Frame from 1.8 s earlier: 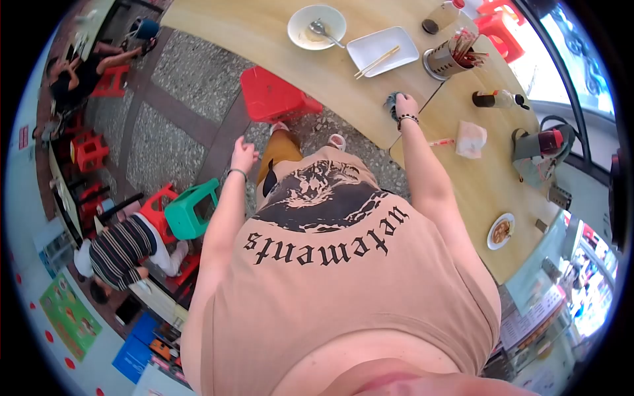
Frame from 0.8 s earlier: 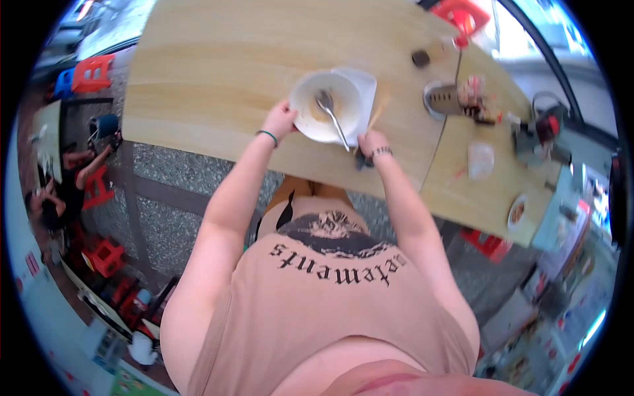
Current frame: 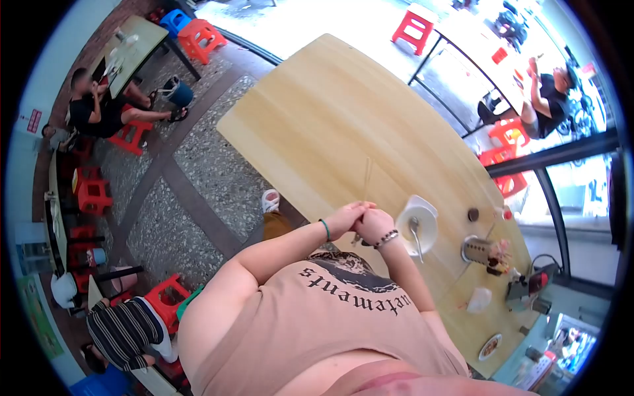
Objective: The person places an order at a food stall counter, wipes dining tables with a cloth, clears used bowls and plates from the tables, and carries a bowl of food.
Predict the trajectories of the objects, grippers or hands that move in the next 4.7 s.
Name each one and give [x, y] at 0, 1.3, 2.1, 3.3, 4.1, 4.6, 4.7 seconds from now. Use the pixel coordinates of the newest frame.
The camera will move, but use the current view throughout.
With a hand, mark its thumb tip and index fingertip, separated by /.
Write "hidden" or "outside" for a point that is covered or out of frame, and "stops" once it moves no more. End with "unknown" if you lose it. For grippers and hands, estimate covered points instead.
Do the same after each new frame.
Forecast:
dark teal cleaning cloth: [361, 238] [375, 130] [429, 266] [322, 199] [306, 165] [396, 261] [406, 272]
red and clear chopstick wrapper: [456, 293] [456, 293] [456, 293] [354, 190] hidden hidden hidden
left hand: [366, 207]/[373, 209] [235, 125]/[237, 115] [395, 167]/[398, 160] [333, 183]/[334, 188] [263, 93]/[257, 96] [344, 128]/[349, 123] [377, 157]/[382, 151]
right hand: [356, 217]/[363, 223] [362, 133]/[368, 133] [412, 272]/[422, 270] [325, 198]/[326, 199] [309, 175]/[317, 171] [389, 258]/[394, 267] [403, 268]/[410, 274]

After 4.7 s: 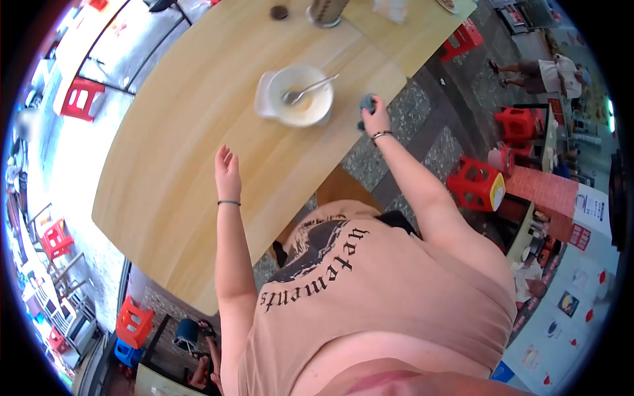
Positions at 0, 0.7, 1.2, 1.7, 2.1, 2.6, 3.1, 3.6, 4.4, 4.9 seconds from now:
dark teal cleaning cloth: [367, 106] [385, 92] [486, 148] [529, 188] [525, 179] [529, 168] [542, 109] [534, 85] [515, 4] outside
empty white bowl: [300, 95] [330, 102] [439, 124] [518, 153] [538, 148] [547, 127] [546, 91] [536, 48] outside outside
white rectangular plate: [267, 94] [294, 100] [438, 140] [508, 163] [534, 163] [547, 139] [549, 99] [537, 52] outside outside
metal spoon: [307, 90] [334, 96] [444, 122] [523, 155] [542, 150] [550, 128] [550, 91] [540, 48] outside outside
left hand: [231, 156]/[221, 146] [278, 119]/[277, 115] [381, 114]/[380, 109] [489, 134]/[487, 130] [515, 132]/[514, 132] [528, 116]/[526, 117] [530, 85]/[528, 85] [519, 45]/[518, 44] outside outside
right hand: [362, 109]/[369, 100] [348, 108]/[342, 103] [436, 139]/[431, 130] [492, 180]/[490, 173] [509, 184]/[509, 179] [521, 175]/[520, 171] [535, 114]/[533, 110] [528, 87]/[525, 85] [499, 3]/[497, 3] outside

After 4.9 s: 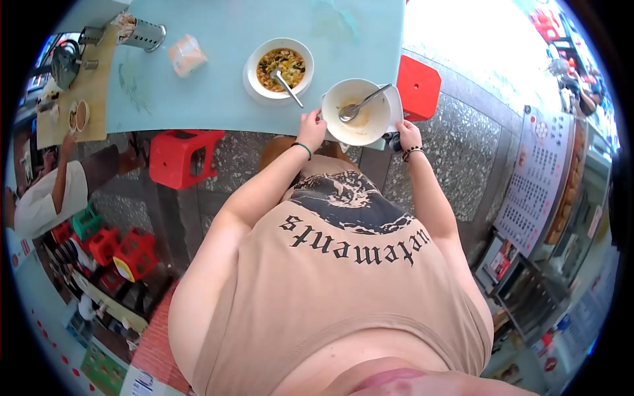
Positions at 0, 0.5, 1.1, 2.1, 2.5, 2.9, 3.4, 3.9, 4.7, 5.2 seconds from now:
dark teal cleaning cloth: [395, 142] [344, 89] [361, 88] [337, 88] stops
empty white bowl: [356, 112] [325, 52] [317, 45] [237, 82] [227, 87] [227, 96] [222, 97] [228, 90] [260, 76] hidden
white rectangular plate: [392, 108] [282, 39] [320, 30] stops
metal spoon: [361, 104] [292, 19] [298, 10] [262, 28] [254, 46] [254, 46] [254, 46] [261, 56] [279, 74] [280, 71]
metal spoon: [286, 86] [286, 86] [286, 86] [286, 86] [286, 86] [286, 86] [283, 86] [277, 81] [279, 91] [272, 88]
left hand: [322, 120]/[320, 113] [304, 65]/[303, 60] [282, 56]/[284, 52] [212, 96]/[216, 86] [203, 103]/[207, 96] [204, 114]/[207, 107] [200, 115]/[202, 107] [204, 104]/[207, 96] [260, 79]/[262, 74] [252, 65]/[271, 67]
right hand: [397, 122]/[392, 122] [356, 74]/[353, 77] [367, 82]/[370, 77] [343, 53]/[340, 54] [312, 51]/[314, 47] [319, 49]/[323, 44] [315, 49]/[315, 45] [320, 45]/[322, 41] [317, 58]/[320, 54] [311, 53]/[315, 65]

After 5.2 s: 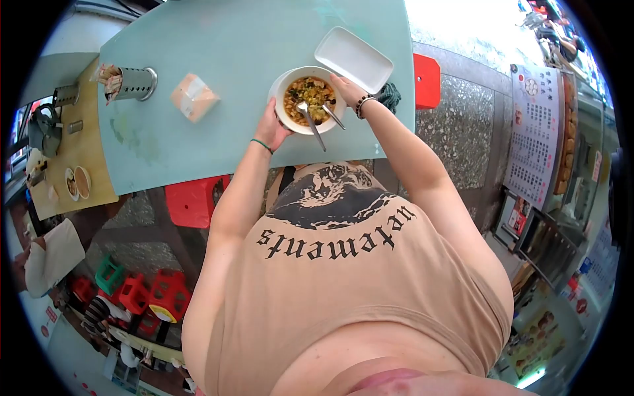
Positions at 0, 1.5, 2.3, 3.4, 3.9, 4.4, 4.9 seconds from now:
dark teal cleaning cloth: [388, 96] [388, 96] [388, 96] [380, 13] [399, 82] [418, 95] [417, 137]
white rectangular plate: [354, 59] [327, 29] [291, 66] [343, 122] stops
metal spoon: [333, 116] [359, 82] [320, 121] [320, 136] stops
white bowl of soup: [310, 100] [346, 60] [309, 97] [310, 110] stops
metal spoon: [310, 124] [333, 74] [298, 114] [299, 129] stops
round white plate: [277, 89] [277, 89] [328, 74] [333, 92] [333, 92] hidden hidden
red plastic stool: [426, 81] [426, 81] [426, 81] [426, 81] [426, 81] [413, 95] [403, 88]
left hand: [275, 98]/[294, 96] [315, 36]/[317, 35] [276, 73]/[277, 75] [375, 202]/[358, 197] [407, 189]/[397, 180] [399, 116]/[400, 118] [393, 107]/[394, 102]
right hand: [331, 75]/[332, 84] [384, 56]/[372, 64] [346, 95]/[353, 90] [366, 17]/[355, 9] [384, 75]/[371, 71] [395, 77]/[383, 76] [398, 114]/[388, 111]

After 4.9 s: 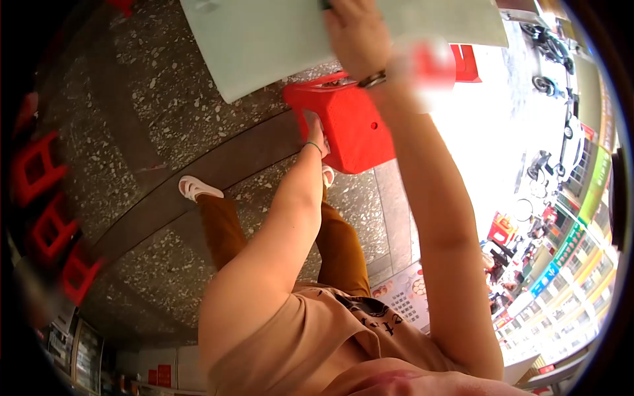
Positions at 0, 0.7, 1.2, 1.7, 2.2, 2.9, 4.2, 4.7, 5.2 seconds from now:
dark teal cleaning cloth: [325, 4] outside hidden hidden hidden hidden hidden hidden hidden
red plastic stool: [347, 121] [224, 168] hidden hidden [238, 32] stops
left hand: [314, 115]/[320, 119] [204, 153]/[221, 165] unknown
right hand: [339, 12]/outside [319, 32]/outside unknown

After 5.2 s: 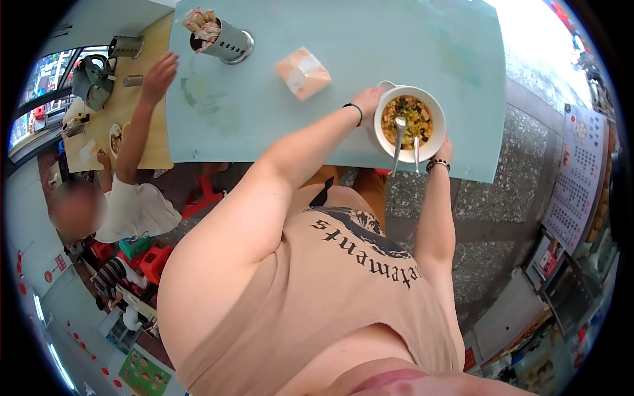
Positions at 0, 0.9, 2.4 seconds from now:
white rectangular plate: [386, 86] [495, 287] [476, 372]
metal spoon: [416, 153] [444, 232] [469, 342]
white bowl of soup: [408, 123] [451, 210] [475, 342]
metal spoon: [398, 141] [436, 221] [477, 339]
left hand: [377, 91]/[376, 99] [494, 274]/[489, 272] [485, 370]/[484, 369]
right hand: [443, 131]/[433, 135] [496, 286]/[491, 282] [475, 375]/[474, 373]

